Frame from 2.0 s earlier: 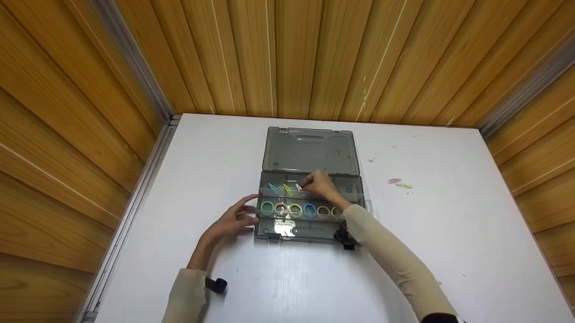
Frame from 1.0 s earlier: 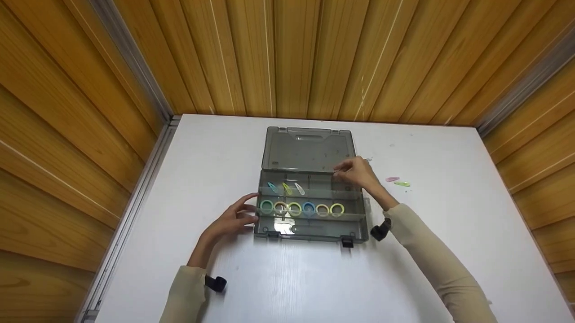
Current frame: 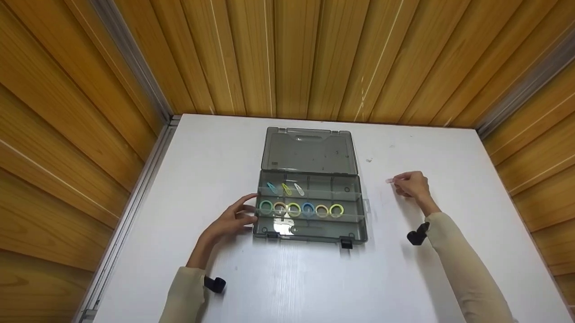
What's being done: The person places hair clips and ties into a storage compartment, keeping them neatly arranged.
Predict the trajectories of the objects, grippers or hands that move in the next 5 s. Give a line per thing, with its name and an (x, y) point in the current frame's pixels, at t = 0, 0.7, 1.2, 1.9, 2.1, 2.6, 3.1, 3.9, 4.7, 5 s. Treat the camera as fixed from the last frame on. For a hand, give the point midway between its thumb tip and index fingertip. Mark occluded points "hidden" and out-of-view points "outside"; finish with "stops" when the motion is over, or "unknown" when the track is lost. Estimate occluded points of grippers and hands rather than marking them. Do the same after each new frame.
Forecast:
pink hair clip: (391, 180) (389, 180) (391, 183) (386, 182) (383, 178) (358, 175) (327, 181) (312, 188) stops
right hand: (398, 182) (398, 181) (398, 184) (392, 184) (390, 182) (364, 179) (334, 184) (319, 191) (321, 189) (329, 183)

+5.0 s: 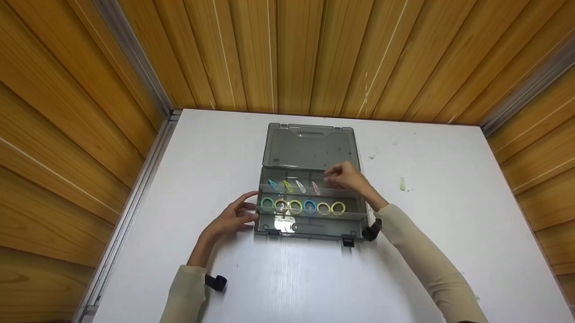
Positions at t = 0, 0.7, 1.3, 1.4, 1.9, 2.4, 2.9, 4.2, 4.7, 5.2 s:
light green hair clip: (402, 184) (403, 185) (404, 186) (403, 186) (403, 188) (404, 189) (404, 191) (362, 180) (338, 180) (328, 182)
right hand: (331, 181) (396, 181) (409, 184) (408, 183) (405, 186) (407, 189) (411, 193) (366, 182) (346, 183) (336, 185)

